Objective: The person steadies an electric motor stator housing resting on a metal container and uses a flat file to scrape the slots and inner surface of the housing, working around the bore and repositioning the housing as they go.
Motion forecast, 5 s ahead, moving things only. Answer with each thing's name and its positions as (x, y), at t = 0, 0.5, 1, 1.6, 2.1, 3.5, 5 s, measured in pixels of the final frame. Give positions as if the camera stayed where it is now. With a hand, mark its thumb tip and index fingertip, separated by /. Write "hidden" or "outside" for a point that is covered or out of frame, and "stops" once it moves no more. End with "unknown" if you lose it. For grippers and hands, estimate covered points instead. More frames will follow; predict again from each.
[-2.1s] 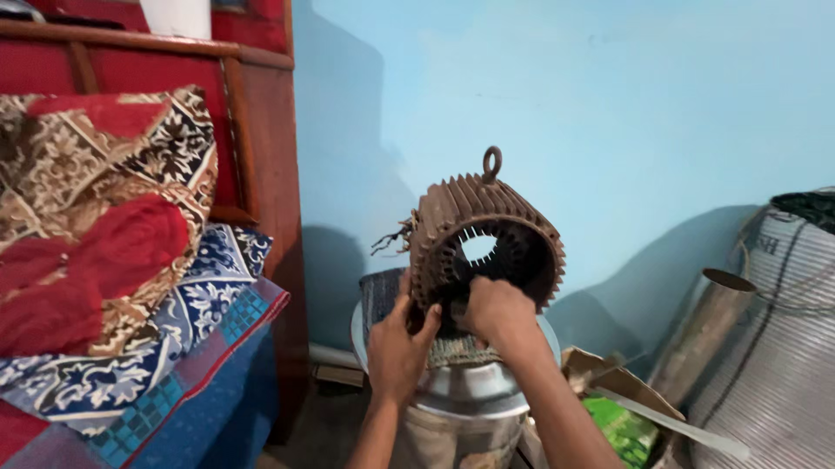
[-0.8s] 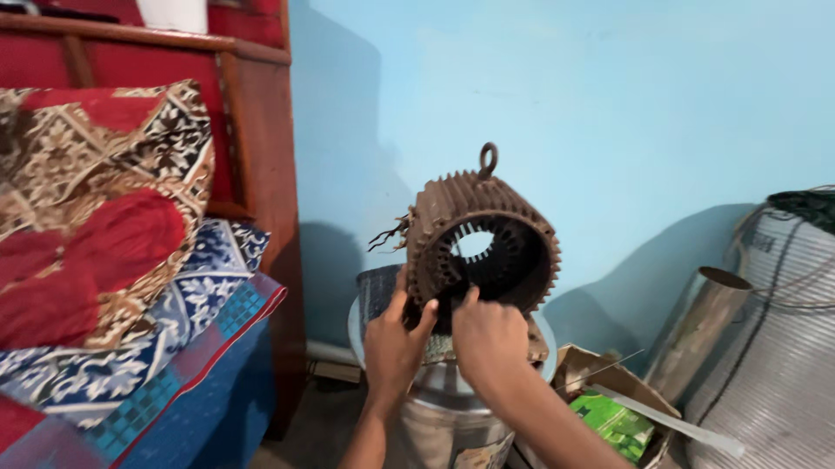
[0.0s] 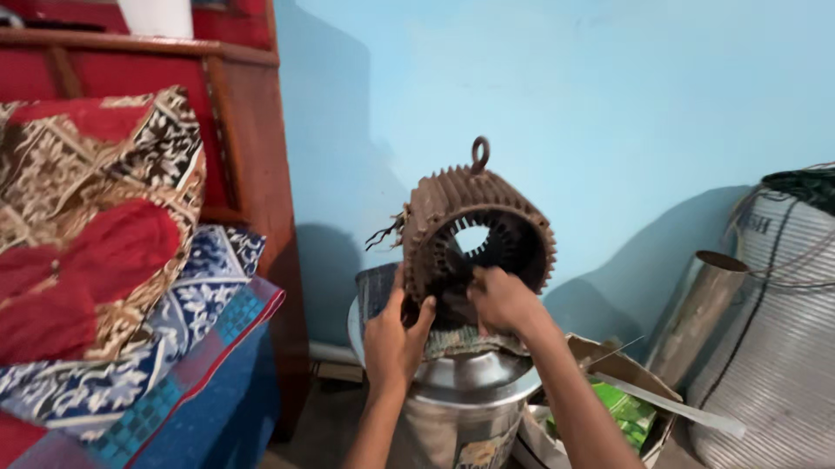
right hand: (468, 291)/(469, 289) (462, 293)/(467, 288) (463, 278)/(468, 287) (458, 297)/(461, 299) (485, 302)/(484, 305) (467, 300)/(470, 293) (457, 285)/(466, 269)

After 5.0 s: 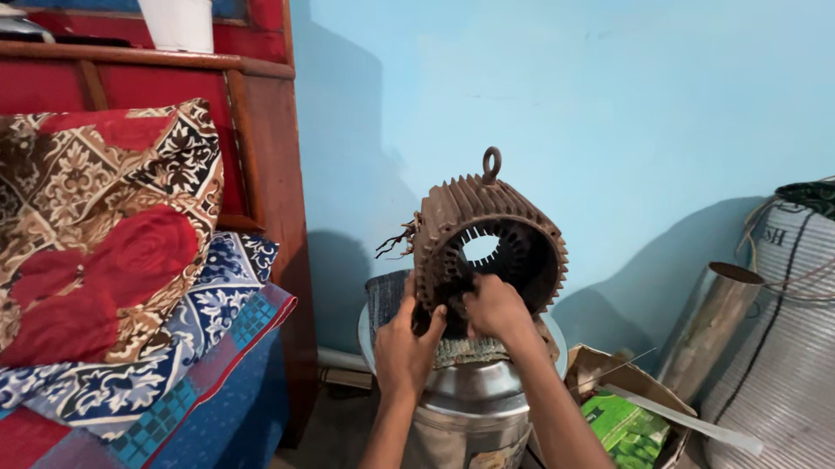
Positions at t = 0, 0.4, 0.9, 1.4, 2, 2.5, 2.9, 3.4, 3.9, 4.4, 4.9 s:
flat metal file: (467, 276) (497, 282) (465, 285) (466, 298) (459, 287) (467, 294) (474, 311) (484, 296) (473, 315) (470, 306) (459, 295)
left hand: (443, 309)/(410, 270) (443, 310)/(412, 272) (441, 312)/(411, 275) (441, 310)/(411, 275) (443, 312)/(410, 273) (445, 307)/(412, 271) (446, 308)/(416, 294) (444, 309)/(422, 297) (444, 308)/(412, 271) stops
right hand: (466, 293)/(475, 277) (500, 308)/(498, 289) (462, 297)/(471, 288) (466, 313)/(470, 294) (465, 304)/(477, 302) (484, 323)/(485, 310) (486, 350)/(478, 312) (491, 330)/(492, 311) (478, 338)/(473, 324) (475, 337)/(485, 324) (463, 314)/(476, 307)

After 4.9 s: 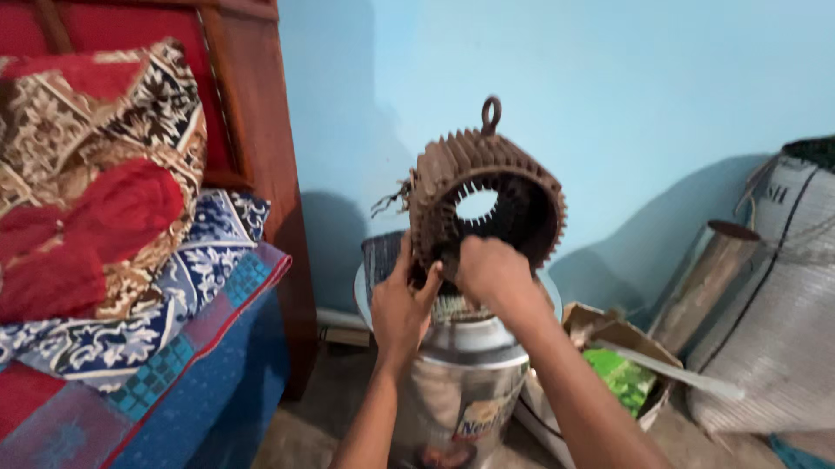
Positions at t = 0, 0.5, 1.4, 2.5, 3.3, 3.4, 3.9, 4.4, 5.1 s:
flat metal file: (455, 255) (466, 264) (456, 235) (447, 231) (447, 244) (455, 263) (459, 263) (456, 237) (501, 307)
left hand: (440, 269)/(408, 234) (436, 264)/(404, 229) (484, 428)/(490, 429) (409, 267)/(367, 232) (428, 301)/(399, 254) (429, 297)/(400, 252) (433, 296)/(402, 248) stops
right hand: (459, 274)/(472, 266) (487, 303)/(484, 279) (461, 274)/(465, 256) (450, 271)/(450, 274) (452, 271)/(458, 267) (460, 295)/(463, 281) (457, 277)/(463, 268) (463, 270)/(467, 263) (528, 367)/(524, 320)

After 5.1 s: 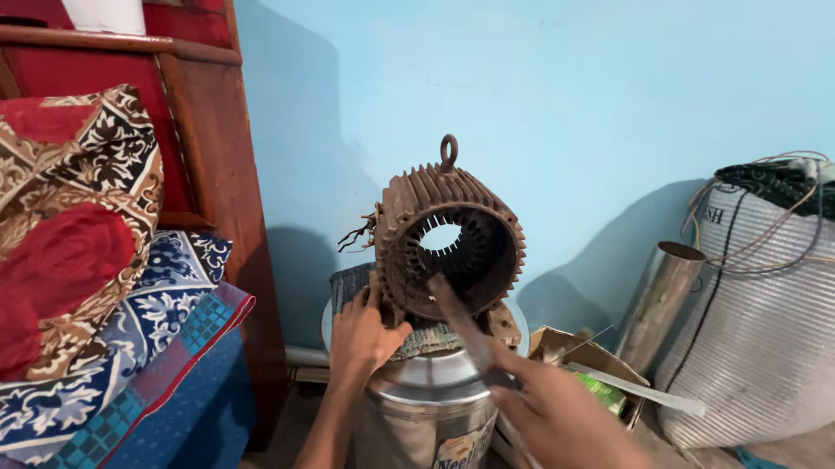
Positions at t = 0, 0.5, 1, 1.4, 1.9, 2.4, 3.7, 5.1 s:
flat metal file: (471, 336) (476, 334) (440, 284) (436, 279) (446, 312) (430, 283) (430, 265) (428, 279)
right hand: (501, 396)/(495, 348) (475, 379)/(470, 328) (443, 300)/(434, 290) (432, 302)/(429, 293) (451, 345)/(438, 294) (431, 300)/(427, 293) (434, 277)/(441, 289) (420, 280)/(423, 282)

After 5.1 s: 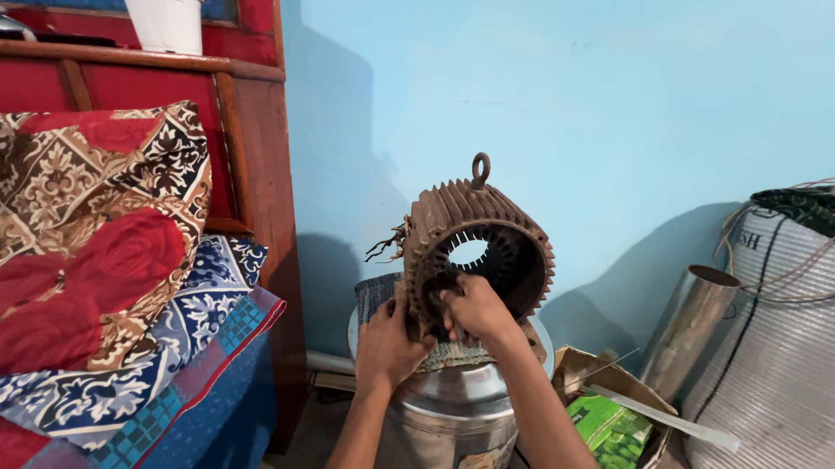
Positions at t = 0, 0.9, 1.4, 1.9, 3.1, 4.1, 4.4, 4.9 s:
flat metal file: (451, 292) (455, 290) (449, 286) (442, 286) (473, 299) (444, 281) (450, 283) (455, 288)
right hand: (443, 292)/(445, 295) (451, 299)/(450, 302) (443, 286)/(446, 292) (445, 300)/(442, 297) (485, 330)/(478, 306) (439, 290)/(444, 278) (446, 294)/(452, 274) (452, 299)/(457, 277)

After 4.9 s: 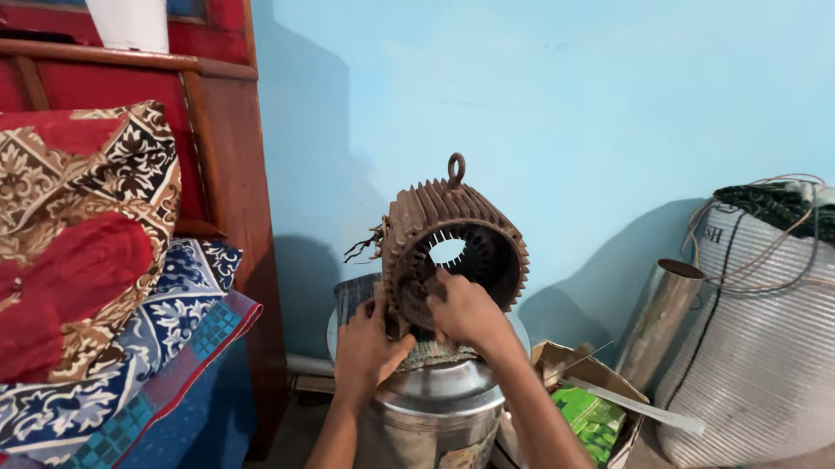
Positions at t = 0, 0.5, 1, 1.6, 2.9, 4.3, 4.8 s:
flat metal file: (434, 287) (462, 289) (426, 283) (426, 271) (440, 304) (448, 281) (446, 277)
right hand: (432, 297)/(436, 276) (466, 302)/(464, 285) (426, 279)/(424, 287) (421, 272)/(421, 283) (440, 341)/(442, 303) (460, 328)/(460, 292) (455, 315)/(457, 288)

